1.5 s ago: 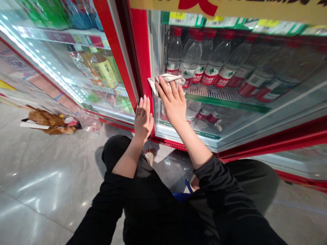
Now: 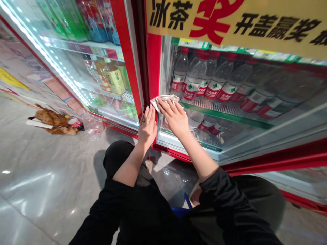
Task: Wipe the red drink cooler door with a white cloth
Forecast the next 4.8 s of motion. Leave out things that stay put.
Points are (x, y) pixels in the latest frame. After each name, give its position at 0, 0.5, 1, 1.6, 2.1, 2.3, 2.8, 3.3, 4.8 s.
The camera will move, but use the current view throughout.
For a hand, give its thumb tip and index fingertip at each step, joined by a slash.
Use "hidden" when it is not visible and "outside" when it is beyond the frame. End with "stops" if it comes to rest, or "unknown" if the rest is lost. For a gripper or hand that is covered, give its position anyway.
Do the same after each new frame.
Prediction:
white cloth: (164, 101) (161, 100) (157, 98) (173, 101) (180, 96) (189, 104) (190, 107) (192, 102) (223, 105)
left hand: (154, 121)/(155, 108) (154, 122)/(156, 109) (153, 122)/(155, 109) (159, 122)/(161, 107) (166, 122)/(170, 108) (168, 121)/(172, 106) (170, 123)/(173, 109) (172, 123)/(177, 109) (180, 126)/(190, 114)
right hand: (166, 113)/(155, 102) (162, 113)/(152, 102) (159, 112)/(149, 102) (175, 114)/(164, 103) (177, 111)/(169, 97) (188, 117)/(180, 104) (188, 119)/(180, 108) (189, 116)/(181, 103) (210, 118)/(208, 103)

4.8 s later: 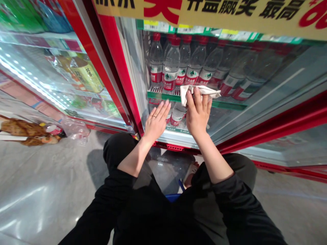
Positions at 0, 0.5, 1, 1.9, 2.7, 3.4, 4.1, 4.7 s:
white cloth: (198, 92) (200, 100) (199, 98) (198, 91) (198, 100) (214, 98) (214, 95) (222, 94)
left hand: (162, 119)/(170, 105) (163, 119)/(170, 105) (163, 118)/(169, 106) (164, 118)/(169, 105) (164, 119)/(170, 105) (175, 121)/(185, 109) (183, 119)/(193, 103) (182, 118)/(193, 102)
right hand: (189, 107)/(185, 92) (192, 112)/(186, 101) (192, 110)/(187, 98) (190, 106)/(185, 91) (194, 112)/(187, 101) (206, 109)/(199, 99) (205, 109)/(201, 96) (210, 109)/(209, 94)

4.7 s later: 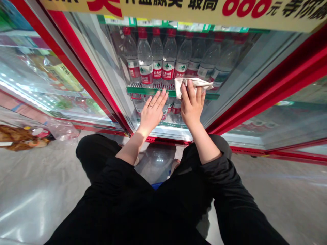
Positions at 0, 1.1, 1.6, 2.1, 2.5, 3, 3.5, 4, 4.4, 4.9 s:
white cloth: (192, 84) (202, 91) (204, 92) (208, 92) (204, 96) (210, 96) (225, 95) (226, 98) (232, 92) (249, 91)
left hand: (159, 110)/(168, 94) (169, 106)/(173, 87) (171, 109)/(177, 93) (177, 108)/(185, 90) (178, 108)/(185, 90) (184, 106)/(195, 87) stops
right hand: (183, 100)/(181, 85) (192, 106)/(191, 90) (195, 104)/(193, 92) (197, 105)/(196, 93) (196, 107)/(193, 97) (200, 107)/(199, 97) (210, 107)/(212, 93) (213, 108)/(216, 95) (218, 104)/(221, 91) (238, 104)/(236, 90)

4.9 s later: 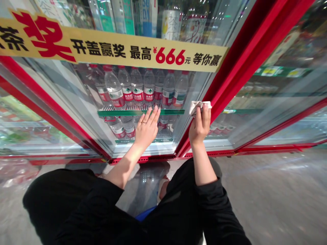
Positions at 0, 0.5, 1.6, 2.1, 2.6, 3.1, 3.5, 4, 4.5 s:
white cloth: (200, 107) (205, 108) (219, 87) (202, 115) (198, 121) (190, 117) (183, 119) (180, 116) (177, 112)
left hand: (154, 124)/(159, 109) (155, 124)/(159, 108) (172, 116)/(184, 96) (161, 123)/(171, 106) (161, 128)/(172, 112) (152, 129)/(160, 114) (146, 129)/(152, 116) (143, 133)/(151, 120) (142, 134)/(151, 121)
right hand: (196, 117)/(192, 106) (202, 118)/(203, 105) (214, 102)/(218, 83) (199, 124)/(202, 112) (196, 131)/(199, 119) (181, 128)/(188, 115) (174, 127)/(180, 115) (171, 126)/(173, 114) (169, 123)/(171, 111)

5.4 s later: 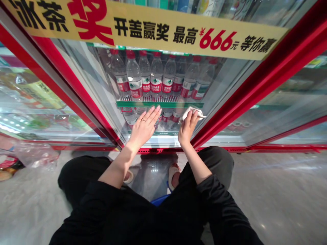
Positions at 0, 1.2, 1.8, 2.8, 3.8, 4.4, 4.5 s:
white cloth: (193, 113) (192, 109) (190, 106) (183, 110) (170, 115) (175, 110) (171, 105)
left hand: (152, 124)/(161, 109) (151, 125)/(160, 111) (150, 125)/(160, 111) (143, 121)/(148, 105) (141, 127)/(147, 113) (140, 127)/(145, 111) (138, 127)/(141, 109)
right hand: (184, 122)/(188, 109) (180, 118)/(189, 106) (180, 117)/(182, 105) (176, 120)/(174, 109) (166, 124)/(162, 114) (168, 121)/(168, 109) (162, 117)/(162, 104)

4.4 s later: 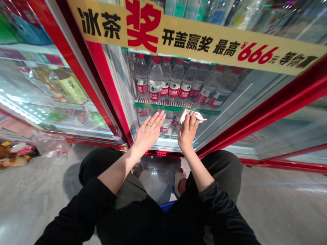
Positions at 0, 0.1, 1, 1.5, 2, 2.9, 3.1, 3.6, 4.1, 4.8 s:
white cloth: (192, 116) (189, 110) (162, 115) (163, 112) (164, 110) (155, 113) (138, 110) (133, 108) (142, 111) (166, 113)
left hand: (157, 130)/(165, 114) (155, 129)/(161, 113) (150, 127)/(154, 112) (158, 121)/(162, 113) (160, 120)/(165, 112) (155, 122)/(164, 112) (142, 120)/(141, 106) (139, 118)/(133, 105) (142, 121)/(144, 108) (164, 123)/(173, 118)
right hand: (183, 126)/(184, 114) (178, 122)/(179, 109) (167, 123)/(160, 116) (166, 119)/(162, 113) (175, 128)/(167, 115) (170, 126)/(164, 115) (169, 127)/(162, 117) (167, 128)/(161, 117) (166, 128)/(160, 116) (172, 128)/(172, 114)

